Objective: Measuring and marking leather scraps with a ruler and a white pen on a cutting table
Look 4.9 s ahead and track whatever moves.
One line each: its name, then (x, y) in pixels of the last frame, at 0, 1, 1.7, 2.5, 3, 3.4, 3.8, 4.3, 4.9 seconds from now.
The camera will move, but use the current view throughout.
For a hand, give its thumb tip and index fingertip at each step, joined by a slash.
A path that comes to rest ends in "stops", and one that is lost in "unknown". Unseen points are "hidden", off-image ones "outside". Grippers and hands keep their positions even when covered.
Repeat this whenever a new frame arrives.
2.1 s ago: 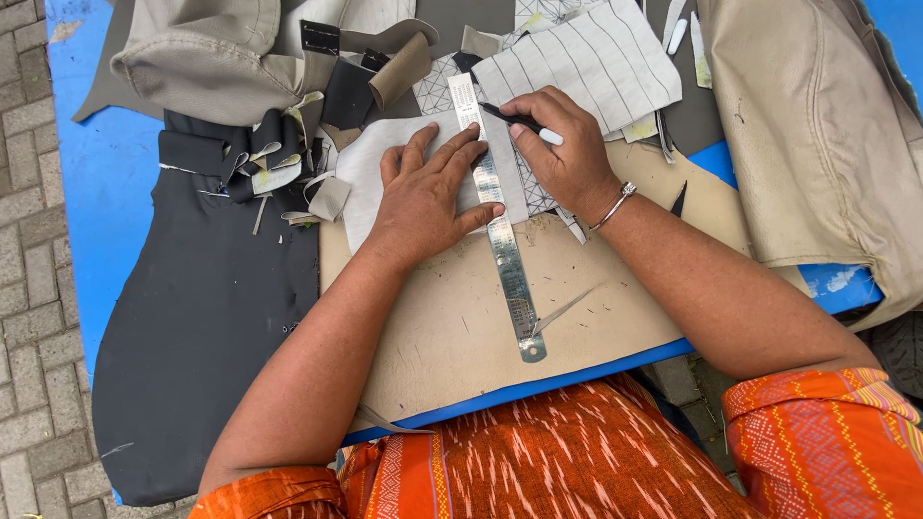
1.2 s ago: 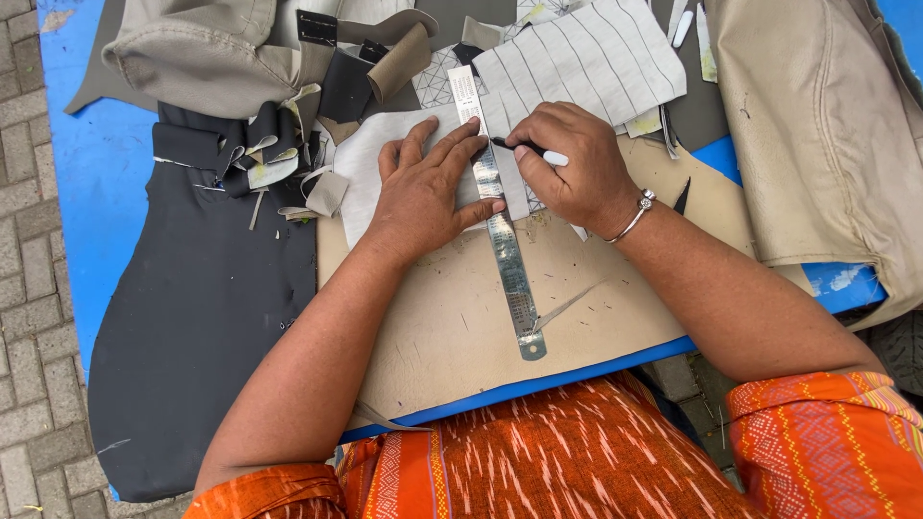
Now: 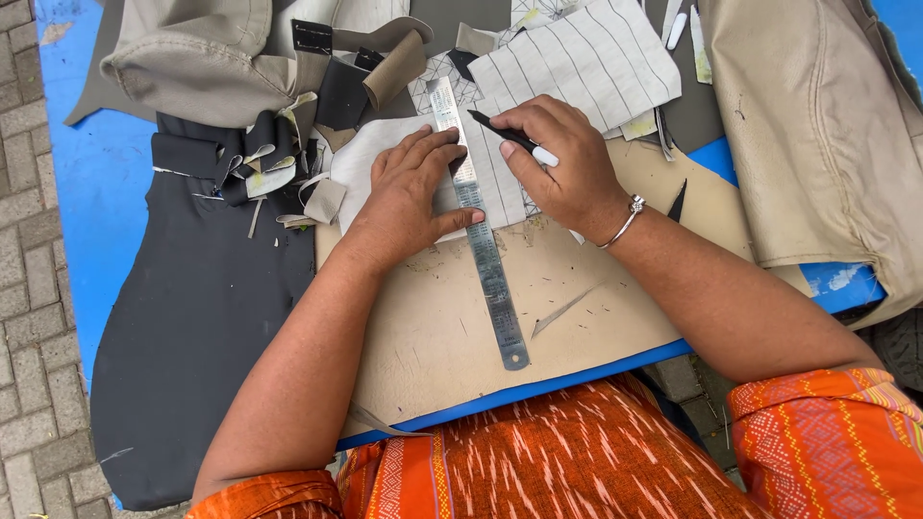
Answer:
steel ruler: (477, 225) (474, 225) (474, 226) (454, 235) stops
black pen with white end: (513, 137) (491, 137) (511, 204) (517, 146) (478, 127) (465, 138) (460, 136) (469, 166) (500, 243)
left hand: (481, 220)/(464, 151) (477, 221)/(464, 153) (481, 220)/(462, 152) (461, 230)/(440, 160) stops
right hand: (508, 143)/(497, 123) (482, 148)/(473, 127) (494, 202)/(495, 202) (511, 149)/(499, 133) (473, 133)/(461, 117) (457, 137)/(446, 122) (451, 137)/(442, 122) (456, 165)/(451, 157) (484, 235)/(478, 235)

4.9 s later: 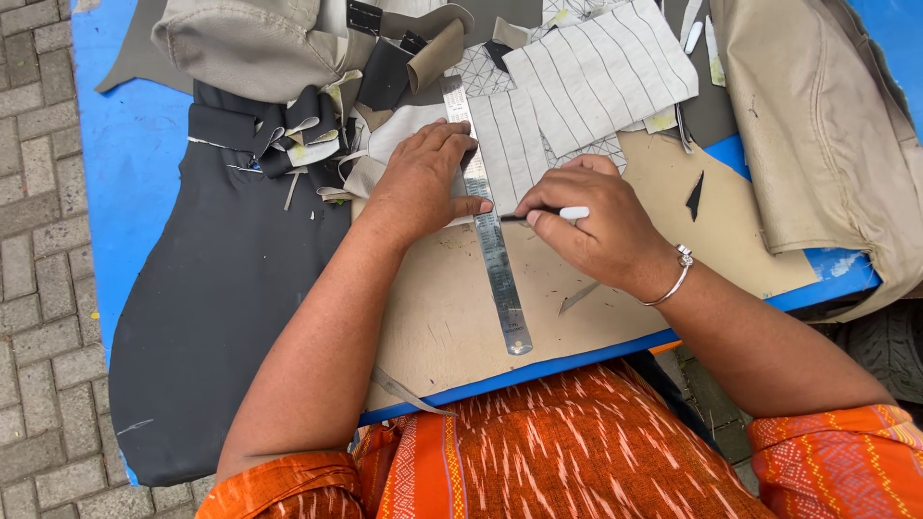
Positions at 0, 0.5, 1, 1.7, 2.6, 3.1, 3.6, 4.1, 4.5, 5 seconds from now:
black pen with white end: (545, 215) (536, 101) (538, 87) (508, 85) (530, 73) (602, 42) (535, 93) (521, 107) (517, 110) (518, 125)
white leather piece with parallel lines: (476, 156) (479, 154) (490, 152) (482, 152) (489, 150) (524, 124) stops
right hand: (531, 207)/(522, 208) (522, 154)/(517, 108) (524, 145)/(516, 95) (523, 132)/(495, 108) (521, 119)/(508, 70) (576, 74)/(582, 11) (531, 101)/(521, 76) (515, 113)/(507, 94) (509, 116)/(501, 96) (509, 127)/(503, 116)

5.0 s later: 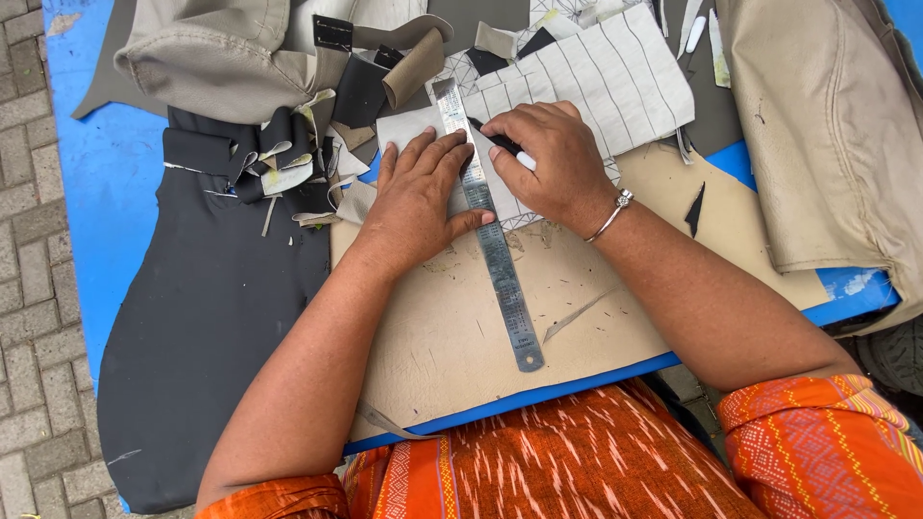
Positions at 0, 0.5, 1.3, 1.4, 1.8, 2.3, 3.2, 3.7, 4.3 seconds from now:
black pen with white end: (502, 143) (524, 195) (517, 134) (505, 138) (484, 140) (477, 138) (508, 225) (543, 96) (577, 47)
white leather piece with parallel lines: (490, 156) (490, 156) (490, 156) (490, 156) (490, 156) (490, 156) (490, 156) (498, 156) (513, 143)
left hand: (491, 219)/(471, 149) (491, 218)/(471, 149) (470, 223)/(452, 152) (471, 224)/(451, 154) (474, 226)/(451, 156) (475, 226)/(452, 156) (471, 224)/(451, 157) (482, 222)/(457, 152) (481, 220)/(457, 152)
right hand: (492, 146)/(485, 133) (508, 195)/(510, 198) (511, 144)/(500, 121) (500, 148)/(489, 125) (476, 148)/(466, 126) (472, 148)/(461, 126) (496, 230)/(493, 227) (522, 117)/(520, 92) (573, 109)/(553, 77)

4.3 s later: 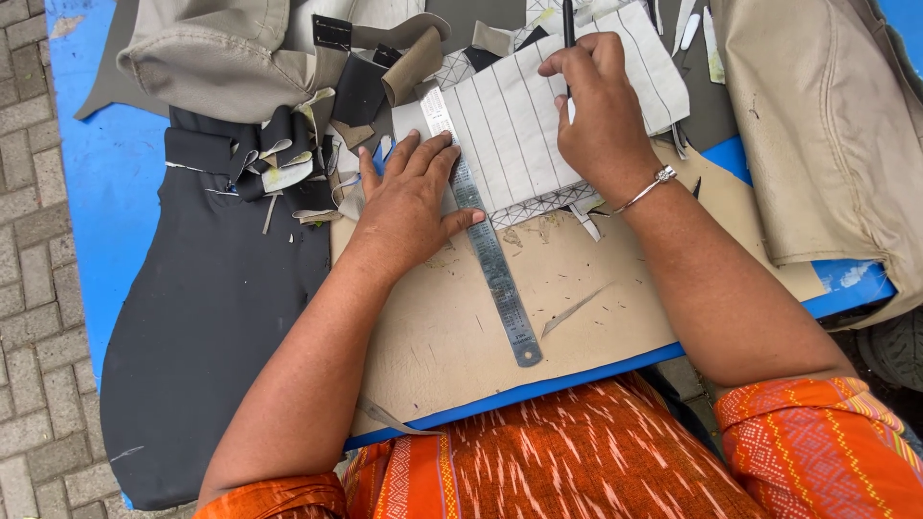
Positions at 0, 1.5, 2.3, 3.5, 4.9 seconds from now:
steel ruler: (480, 225) (469, 231) (470, 233) (471, 232) (452, 250)
black pen with white end: (570, 43) (473, 135) (474, 154) (512, 174) (477, 127)
left hand: (478, 216)/(454, 149) (471, 222)/(450, 152) (471, 224)/(449, 151) (473, 224)/(448, 153) (453, 230)/(434, 159)
right hand: (567, 105)/(546, 73) (460, 152)/(453, 119) (465, 169)/(454, 142) (496, 173)/(485, 174) (470, 139)/(455, 110)

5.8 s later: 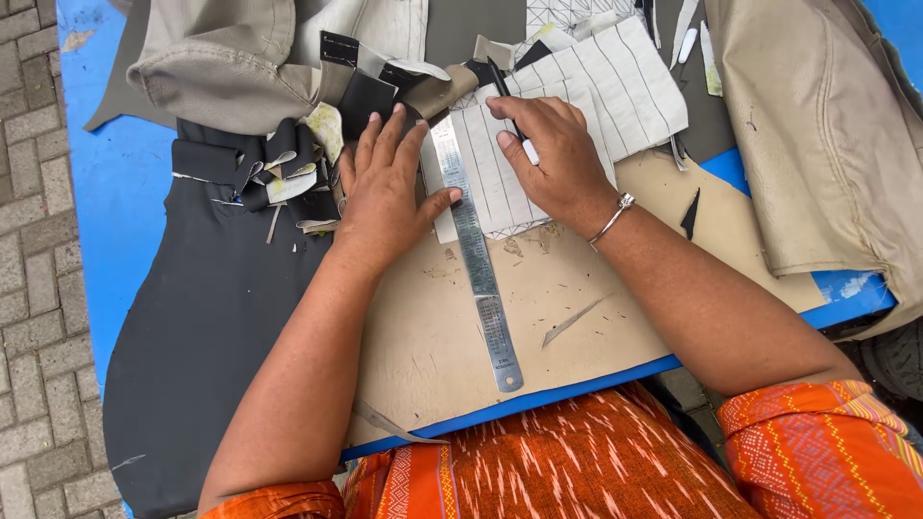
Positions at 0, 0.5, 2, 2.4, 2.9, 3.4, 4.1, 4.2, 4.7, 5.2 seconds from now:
steel ruler: (475, 251) (497, 266) (478, 251) (465, 254) (465, 249) stops
black pen with white end: (512, 111) (526, 93) (505, 107) (506, 114) (505, 118) (499, 125) (475, 145) (476, 148) (481, 171) (495, 215)
left hand: (459, 193)/(421, 122) (478, 223)/(454, 164) (480, 220)/(456, 171) (464, 229)/(441, 168) (453, 211)/(427, 146) (458, 230)/(434, 142) stops
right hand: (503, 135)/(491, 104) (516, 105)/(504, 83) (496, 132)/(486, 107) (498, 132)/(487, 106) (496, 137)/(486, 111) (488, 136)/(477, 103) (472, 152)/(463, 131) (471, 155)/(464, 135) (474, 178)/(470, 163) (485, 220)/(482, 212)

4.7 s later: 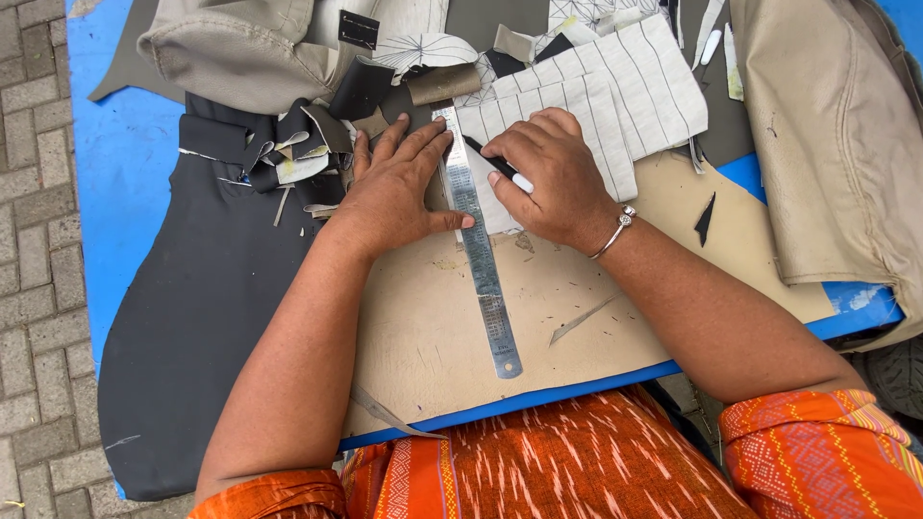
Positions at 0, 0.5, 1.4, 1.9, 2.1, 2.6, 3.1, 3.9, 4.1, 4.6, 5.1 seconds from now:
steel ruler: (476, 241) (476, 240) (452, 252) (454, 258) (455, 257) (456, 258) (461, 254) (471, 267) stops
black pen with white end: (498, 164) (511, 210) (596, 78) (603, 51) (574, 79) (581, 60) (581, 58) (581, 54) (585, 53) (592, 55) (559, 72)
white leather piece with parallel lines: (537, 156) (537, 156) (522, 160) (527, 161) (526, 152) (524, 158) (595, 95) (599, 107) (604, 105) (622, 100) (639, 90)
white leather piece with parallel lines: (635, 87) (635, 87) (635, 87) (635, 87) (635, 87) (635, 87) (635, 87) (635, 87) (635, 87) (635, 87) (547, 91)
white leather piece with triangle grid: hidden hidden (534, 219) (534, 219) (534, 219) (534, 219) (534, 219) (512, 175) (509, 172) (465, 89) (378, 70)
left hand: (475, 226)/(448, 137) (474, 227)/(448, 137) (444, 222)/(425, 141) (461, 201)/(447, 147) (462, 198)/(447, 146) (463, 199)/(448, 146) (471, 199)/(453, 141) (505, 160)/(445, 128) (497, 146)/(460, 131) (427, 118)/(393, 62) (339, 102)/(313, 61)
right hand: (490, 171)/(487, 155) (501, 214)/(498, 206) (570, 109)/(574, 77) (560, 129)/(581, 67) (562, 137)/(554, 83) (555, 139)/(566, 78) (642, 52)/outside (557, 124)/(577, 89) (558, 123)/(579, 89) (561, 114)/(574, 76) (525, 139)/(523, 105)

